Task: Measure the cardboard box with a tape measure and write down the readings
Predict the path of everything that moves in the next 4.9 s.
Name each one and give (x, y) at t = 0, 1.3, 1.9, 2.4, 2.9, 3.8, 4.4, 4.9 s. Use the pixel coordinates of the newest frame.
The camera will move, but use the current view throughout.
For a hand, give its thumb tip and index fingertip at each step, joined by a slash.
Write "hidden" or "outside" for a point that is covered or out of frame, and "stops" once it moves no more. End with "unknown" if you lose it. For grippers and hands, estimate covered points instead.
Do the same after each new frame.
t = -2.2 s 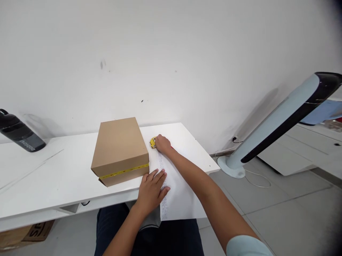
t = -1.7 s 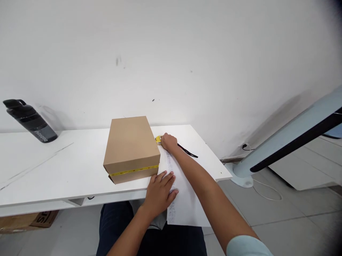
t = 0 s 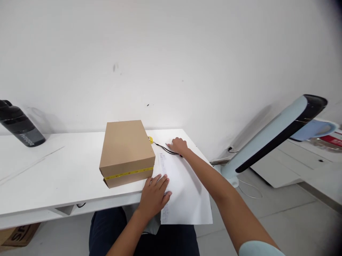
red and black pen: (170, 146) (172, 159) (179, 161) (179, 161) (179, 160) (178, 158) (177, 156) (176, 155)
left hand: (169, 192)/(170, 181) (174, 206)/(182, 183) (176, 208)/(184, 187) (173, 207)/(184, 187) stops
right hand: (169, 145)/(171, 142) (163, 161)/(160, 157) (166, 165)/(167, 169) (166, 166)/(167, 171) (166, 166)/(167, 171) (166, 166)/(169, 169) stops

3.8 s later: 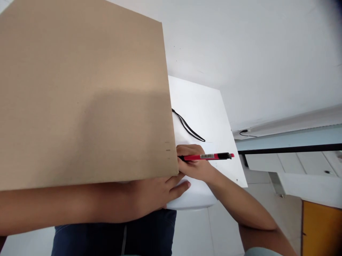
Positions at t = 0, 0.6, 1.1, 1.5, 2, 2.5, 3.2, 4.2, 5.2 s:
yellow tape measure: (157, 94) (157, 94) (157, 94) (157, 94) (157, 94) (157, 94) hidden outside hidden
red and black pen: (206, 156) (206, 153) (207, 151) (205, 158) (193, 155) (205, 115) (237, 164) stops
white sheet of paper with handwriting: (196, 190) (196, 190) (196, 190) (196, 190) (189, 198) (191, 223) (182, 216) hidden hidden
left hand: (164, 200)/(186, 185) (162, 199)/(187, 185) (163, 197)/(186, 185) (172, 203)/(189, 191) (174, 218)/(183, 175) (186, 202)/(183, 173) (177, 209)/(183, 173) unknown
right hand: (173, 155)/(177, 165) (173, 153)/(177, 162) (174, 152)/(179, 161) (173, 146)/(167, 142) (189, 127)/(182, 121) (199, 118)/(196, 113) unknown

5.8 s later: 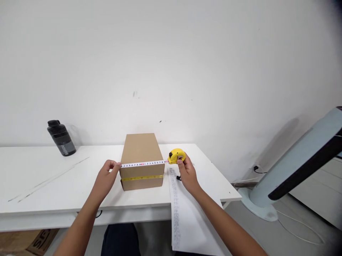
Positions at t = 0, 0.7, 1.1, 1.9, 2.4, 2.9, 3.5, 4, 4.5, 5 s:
brown cardboard box with yellow tape: (142, 160) (142, 160) (142, 160) (142, 160) (142, 160) (142, 159) (137, 167) (138, 174) stops
yellow tape measure: (177, 156) (173, 156) (173, 156) (174, 155) (180, 204) (194, 201) (231, 195) (206, 193) (165, 198) (197, 167)
left hand: (120, 162)/(118, 166) (123, 160)/(122, 154) (122, 160)/(123, 157) (118, 161)/(114, 171) (162, 205)/(157, 223) (170, 186)/(165, 172) (126, 189)/(132, 170) (115, 196)/(125, 181) (134, 205)/(144, 201) (90, 181)/(95, 173)
right hand: (179, 158)/(176, 153) (176, 158)/(172, 156) (176, 159)/(171, 156) (177, 159)/(173, 154) (186, 209)/(183, 196) (201, 205)/(197, 205) (239, 200)/(237, 205) (212, 197)/(208, 197) (176, 200)/(168, 188) (204, 169)/(198, 164)

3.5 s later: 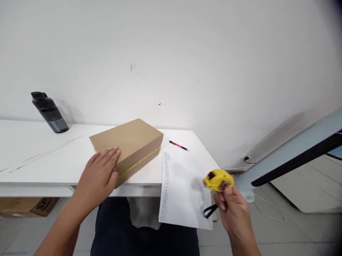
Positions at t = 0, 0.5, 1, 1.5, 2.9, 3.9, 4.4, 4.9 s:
brown cardboard box with yellow tape: (128, 149) (128, 156) (128, 154) (128, 154) (128, 154) (128, 154) (126, 155) (134, 163)
yellow tape measure: (219, 181) (194, 178) (154, 181) (190, 153) (179, 152) (174, 182) (160, 181) (181, 158)
left hand: (115, 170)/(122, 152) (102, 176)/(112, 162) (120, 186)/(130, 183) (76, 160)/(80, 152) (86, 167)/(88, 156) (105, 184)/(91, 172) (98, 186)/(93, 173) (102, 205)/(89, 182)
right hand: (226, 186)/(223, 190) (201, 182)/(196, 181) (164, 184)/(157, 172) (197, 155)/(191, 150) (184, 155)/(180, 148) (182, 178)/(172, 175) (167, 180)/(160, 174) (190, 157)/(183, 153)

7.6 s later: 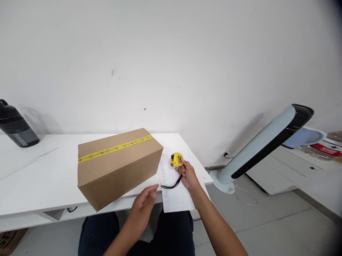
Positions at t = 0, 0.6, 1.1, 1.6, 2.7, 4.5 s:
brown cardboard box with yellow tape: (118, 166) (118, 166) (111, 167) (103, 156) stops
yellow tape measure: (177, 160) (176, 137) (144, 143) (124, 173) (163, 170) (146, 150)
left hand: (157, 190)/(158, 184) (64, 195)/(67, 179) (73, 168)/(82, 163) (103, 192)/(103, 175) (54, 173)/(69, 162) (74, 164)/(88, 153)
right hand: (183, 156)/(185, 167) (181, 139)/(175, 143) (153, 140)/(146, 146) (136, 183)/(136, 164) unknown

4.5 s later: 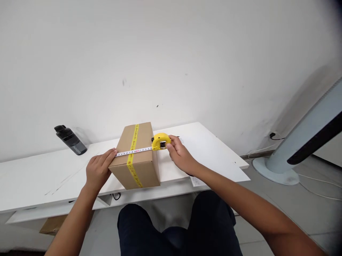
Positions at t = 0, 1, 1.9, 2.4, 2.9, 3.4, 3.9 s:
yellow tape measure: (161, 142) (150, 142) (166, 164) (170, 180) (168, 168) (165, 165) (154, 155)
left hand: (110, 159)/(118, 151) (118, 161)/(109, 155) (120, 185)/(124, 181) (166, 186)/(161, 173) (171, 173)/(163, 162) (169, 167)/(160, 166) (158, 157)/(148, 159)
right hand: (166, 144)/(164, 138) (156, 144)/(154, 138) (172, 161)/(168, 157) (172, 175)/(172, 175) (171, 165)/(170, 167) (169, 160)/(173, 161) (176, 138)/(178, 136)

